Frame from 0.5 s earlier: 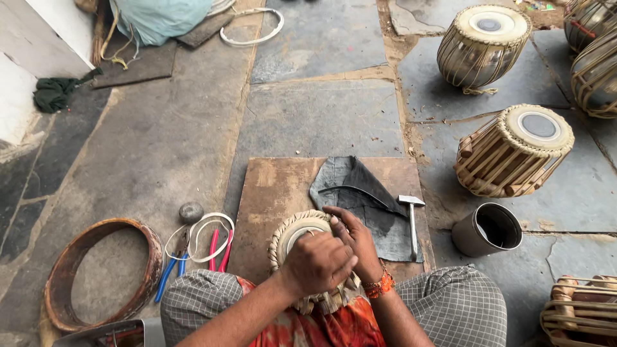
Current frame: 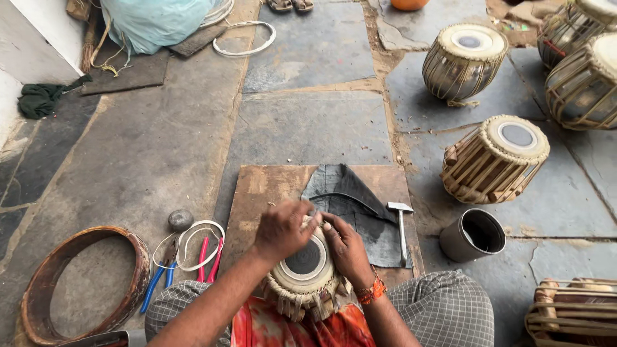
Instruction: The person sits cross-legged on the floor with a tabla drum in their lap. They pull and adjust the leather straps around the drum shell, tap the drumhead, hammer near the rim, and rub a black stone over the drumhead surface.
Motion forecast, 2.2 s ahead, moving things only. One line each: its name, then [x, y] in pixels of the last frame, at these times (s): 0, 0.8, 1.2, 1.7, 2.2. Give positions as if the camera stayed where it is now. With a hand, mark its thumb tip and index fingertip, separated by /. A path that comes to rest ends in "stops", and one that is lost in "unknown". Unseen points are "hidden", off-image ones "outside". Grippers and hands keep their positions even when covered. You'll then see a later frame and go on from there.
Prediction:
left hand: [327, 235]/[317, 228] [339, 261]/[324, 258] [327, 236]/[320, 242] [324, 239]/[326, 239] [315, 223]/[311, 222]

